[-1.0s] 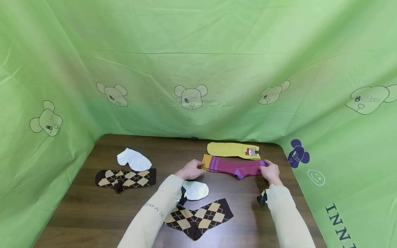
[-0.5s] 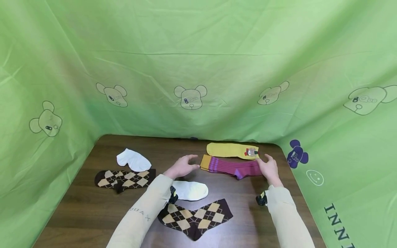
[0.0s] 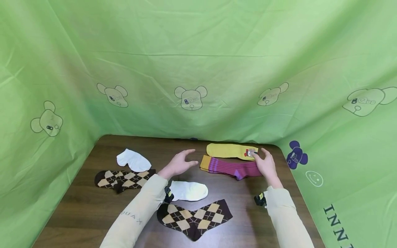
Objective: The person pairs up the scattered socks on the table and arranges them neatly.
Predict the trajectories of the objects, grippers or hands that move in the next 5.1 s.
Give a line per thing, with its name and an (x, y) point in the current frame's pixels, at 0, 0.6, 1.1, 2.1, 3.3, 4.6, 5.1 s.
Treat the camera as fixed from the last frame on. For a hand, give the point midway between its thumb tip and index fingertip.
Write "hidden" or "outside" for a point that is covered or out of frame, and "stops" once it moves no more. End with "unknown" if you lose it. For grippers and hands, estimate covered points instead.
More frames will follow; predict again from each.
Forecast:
left hand: (199, 156) (195, 156) (191, 159) (184, 169) (180, 183) (176, 188) (177, 182)
right hand: (263, 151) (256, 146) (246, 147) (225, 160) (207, 183) (206, 192) (208, 193)

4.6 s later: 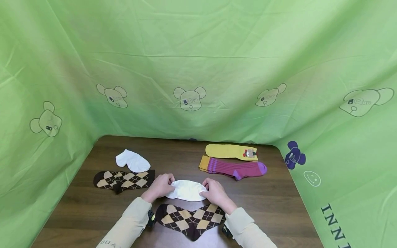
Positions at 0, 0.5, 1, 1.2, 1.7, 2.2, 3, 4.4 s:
white ankle sock: (187, 190) (188, 188) (189, 184) (190, 182) (195, 178) (204, 175) (216, 175) (230, 185)
left hand: (175, 188) (177, 182) (177, 179) (177, 179) (182, 179) (189, 176) (202, 175) (217, 186)
right hand: (205, 192) (207, 193) (208, 190) (210, 187) (218, 179) (229, 173) (241, 171) (255, 184)

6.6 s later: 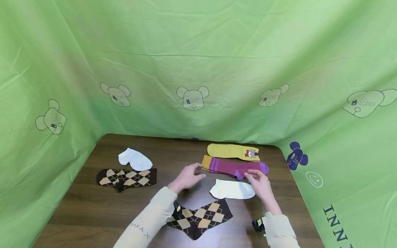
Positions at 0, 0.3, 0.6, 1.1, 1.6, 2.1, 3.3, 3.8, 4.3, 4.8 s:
white ankle sock: (135, 159) (135, 159) (135, 159) (135, 159) (135, 159) (135, 159) (143, 162) (149, 168) (149, 168) (156, 171)
left hand: (208, 171) (199, 169) (191, 164) (182, 160) (168, 157) (147, 148) (147, 164) (151, 167) (142, 158) (146, 169)
right hand: (252, 174) (245, 173) (238, 171) (227, 168) (214, 167) (200, 161) (181, 159) (177, 165) (170, 173) (172, 177)

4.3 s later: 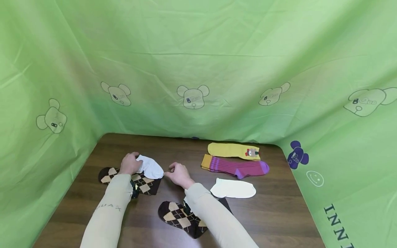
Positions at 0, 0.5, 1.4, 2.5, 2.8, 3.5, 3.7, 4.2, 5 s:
white ankle sock: (150, 167) (156, 171) (165, 165) (181, 161) (186, 160) (198, 162) (201, 163) (207, 163) (219, 167)
left hand: (142, 158) (147, 168) (152, 158) (166, 154) (172, 154) (184, 156) (187, 157) (194, 158) (204, 163)
right hand: (170, 172) (173, 176) (182, 166) (200, 156) (207, 153) (222, 157) (225, 157) (233, 157) (246, 161)

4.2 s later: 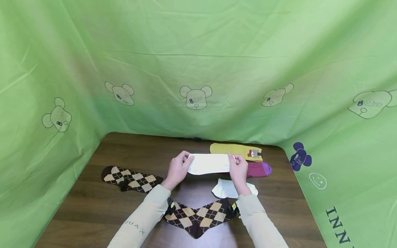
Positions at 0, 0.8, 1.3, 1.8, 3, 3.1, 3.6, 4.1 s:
white ankle sock: (209, 163) (221, 167) (228, 170) (234, 175) (237, 189) stops
left hand: (196, 158) (206, 163) (211, 168) (217, 173) (221, 186) (221, 188) (223, 190) (225, 190)
right hand: (235, 158) (248, 162) (255, 164) (260, 169) (261, 185) (260, 185) (262, 189) (264, 189)

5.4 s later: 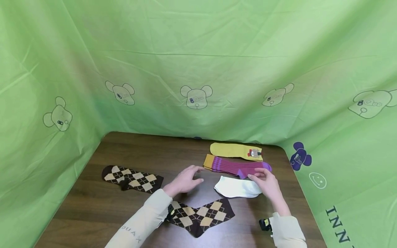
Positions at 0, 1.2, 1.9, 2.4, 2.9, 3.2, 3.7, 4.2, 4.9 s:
brown argyle sock: (198, 218) (198, 218) (198, 217) (198, 217) (197, 216) (200, 208) (202, 202) (208, 202) (220, 208)
left hand: (207, 175) (188, 202) (178, 210) (178, 210) (179, 206) (182, 197) (185, 192) (188, 192) (192, 204)
right hand: (257, 173) (237, 192) (227, 205) (229, 208) (231, 209) (230, 202) (233, 201) (242, 200) (256, 200)

